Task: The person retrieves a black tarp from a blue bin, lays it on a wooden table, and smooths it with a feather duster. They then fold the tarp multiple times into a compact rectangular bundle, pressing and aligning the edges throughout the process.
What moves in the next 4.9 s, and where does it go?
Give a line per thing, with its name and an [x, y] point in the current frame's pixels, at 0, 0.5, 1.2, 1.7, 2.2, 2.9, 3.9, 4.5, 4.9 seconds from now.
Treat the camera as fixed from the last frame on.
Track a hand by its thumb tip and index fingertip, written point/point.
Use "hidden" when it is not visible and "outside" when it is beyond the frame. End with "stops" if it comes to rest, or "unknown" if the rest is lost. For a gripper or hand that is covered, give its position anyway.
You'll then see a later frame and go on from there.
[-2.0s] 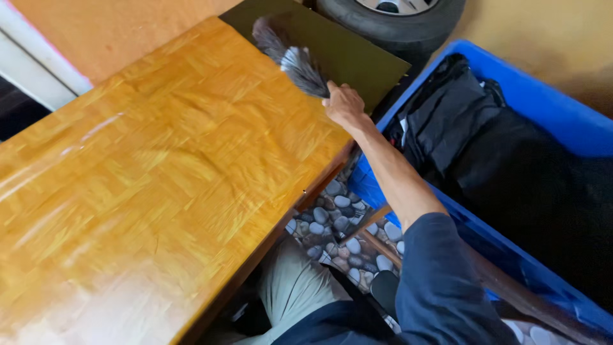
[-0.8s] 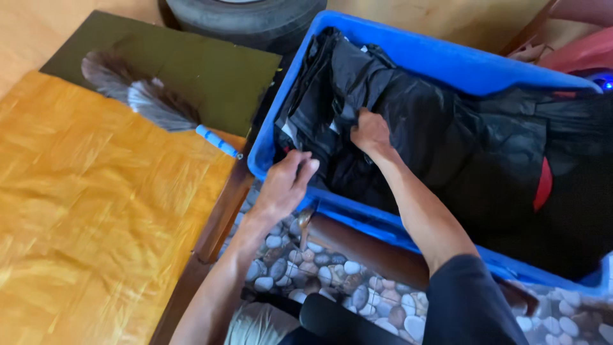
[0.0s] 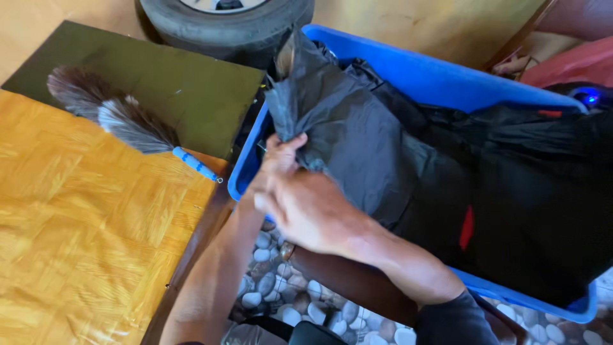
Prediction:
black tarp with red trim: [388, 168] [195, 119] outside outside outside outside outside outside outside
left hand: [312, 138]/[297, 133] [143, 105]/[123, 93] outside outside outside outside outside outside outside
right hand: [272, 199]/[274, 180] [228, 194]/[251, 208] [171, 312]/[164, 331] [130, 180]/[138, 191] [162, 341]/[166, 313] [45, 248]/[86, 215] outside outside outside

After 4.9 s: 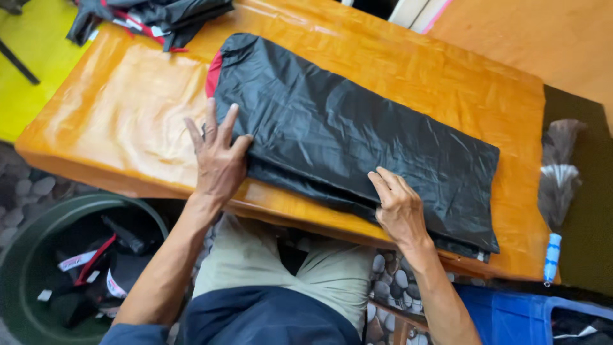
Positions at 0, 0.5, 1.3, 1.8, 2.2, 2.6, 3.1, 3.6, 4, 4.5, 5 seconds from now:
feather duster with blue handle: [557, 194] [557, 194] [557, 194] [551, 198] [360, 134] [523, 226] [353, 164] [280, 209] [358, 239] [450, 230] [418, 177]
black tarp with red trim: [354, 144] [380, 92] [357, 115] [364, 120] stops
left hand: [246, 151]/[252, 146] outside [246, 164]/[209, 130] [247, 169]/[212, 117] [320, 146]/[325, 109] [331, 155]/[322, 119] [301, 85]/[295, 80] [338, 80]/[335, 89] [306, 87]/[305, 69] [335, 185]/[329, 146] [343, 179]/[328, 135]
right hand: [390, 205]/[374, 184] outside [480, 195]/[497, 186] [553, 227]/[545, 238] [378, 234]/[378, 200] [508, 308]/[520, 283] [379, 252]/[381, 223] [342, 278]/[327, 253] [431, 344]/[421, 312] [439, 332]/[432, 302] [415, 274]/[422, 242]

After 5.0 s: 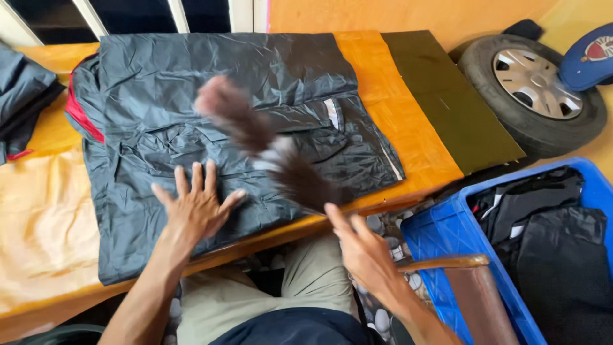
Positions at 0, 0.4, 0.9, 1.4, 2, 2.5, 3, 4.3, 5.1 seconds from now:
feather duster with blue handle: [285, 165] [429, 132] [257, 89] [231, 77] [132, 148] [191, 112] [157, 244] [257, 231] [343, 165]
left hand: [243, 198]/[210, 166] [243, 168]/[217, 141] [241, 137]/[222, 115] [241, 141]/[221, 117] [243, 148]/[224, 118] [240, 137]/[226, 119] [243, 140]/[222, 113] [155, 118]/[199, 139] [206, 148]/[199, 135]
right hand: [342, 240]/[331, 212] [419, 193]/[422, 166] [313, 139]/[297, 121] [281, 136]/[273, 114] [218, 148]/[197, 134] [261, 154]/[251, 138] [259, 212]/[232, 204] [349, 277]/[331, 257] [394, 220]/[385, 203]

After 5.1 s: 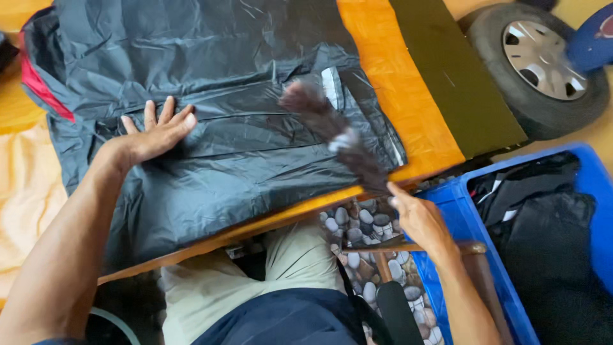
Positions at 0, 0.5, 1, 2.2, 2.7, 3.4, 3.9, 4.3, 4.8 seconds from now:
feather duster with blue handle: [347, 146] [414, 79] [246, 173] [451, 105] [438, 88] [422, 86] stops
black tarp with red trim: [220, 105] [220, 105] [235, 110] [233, 107] [233, 107] [228, 105] [226, 112] [214, 120] [187, 135]
left hand: [198, 124]/[189, 108] [211, 150]/[215, 127] [198, 61]/[185, 63] [225, 164]/[220, 146] [163, 148]/[124, 111] [121, 188]/[72, 167] [121, 187]/[70, 166] [116, 185]/[69, 159] [96, 144]/[77, 136]
right hand: [398, 205]/[389, 187] [423, 158]/[430, 136] [330, 223]/[311, 198] [443, 158]/[448, 139] [406, 123]/[417, 111] [365, 118]/[382, 108] [381, 103]/[396, 94] [339, 95]/[360, 79] [223, 144]/[216, 123]

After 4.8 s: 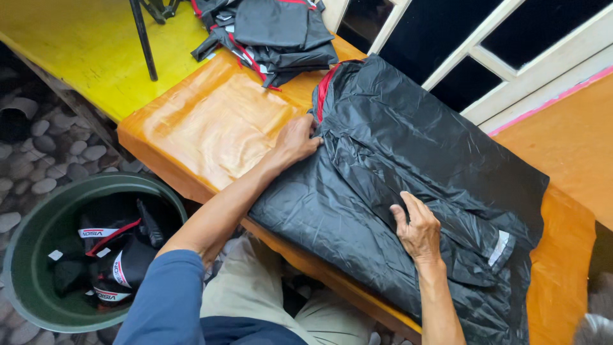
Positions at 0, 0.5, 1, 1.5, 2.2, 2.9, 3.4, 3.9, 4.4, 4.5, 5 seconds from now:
black tarp with red trim: [402, 196] [400, 193] [401, 191] [401, 190] [399, 190] [404, 193] [412, 196] [416, 192] [388, 180] [386, 182] [401, 191]
left hand: [324, 144]/[318, 132] [339, 135]/[330, 132] [333, 128]/[337, 118] [328, 135]/[329, 128] [338, 136]/[329, 131] [332, 134]/[329, 129] [324, 133]/[319, 131] [271, 204]/[266, 184] [250, 203]/[245, 191] [247, 200]/[237, 188] [273, 209]/[261, 180]
right hand: [393, 213]/[401, 196] [377, 225]/[396, 199] [376, 226]/[394, 201] [379, 225]/[390, 202] [380, 226]/[387, 206] [332, 174]/[336, 151] [328, 175]/[335, 153] [331, 174]/[338, 152] [385, 170]/[386, 144] [392, 200]/[414, 172] outside

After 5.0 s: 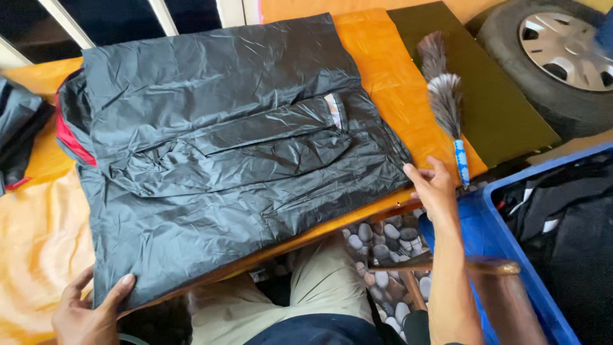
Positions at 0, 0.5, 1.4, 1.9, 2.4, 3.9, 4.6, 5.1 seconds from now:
feather duster with blue handle: [445, 101] [445, 101] [445, 101] [445, 101] [436, 101] [160, 118] [324, 67] [435, 78]
left hand: [131, 283]/[95, 274] [129, 282]/[88, 270] [225, 157]/[202, 131] [221, 161]/[199, 133] [221, 158]/[189, 127] [194, 149]/[168, 144] [196, 146]/[159, 135] [195, 144]/[159, 134]
right hand: [409, 170]/[430, 162] [410, 177]/[417, 171] [347, 149]/[363, 120] [294, 167]/[296, 134] [440, 161]/[450, 143] [232, 129]/[217, 118] [363, 121]/[357, 107] [434, 132]/[437, 117]

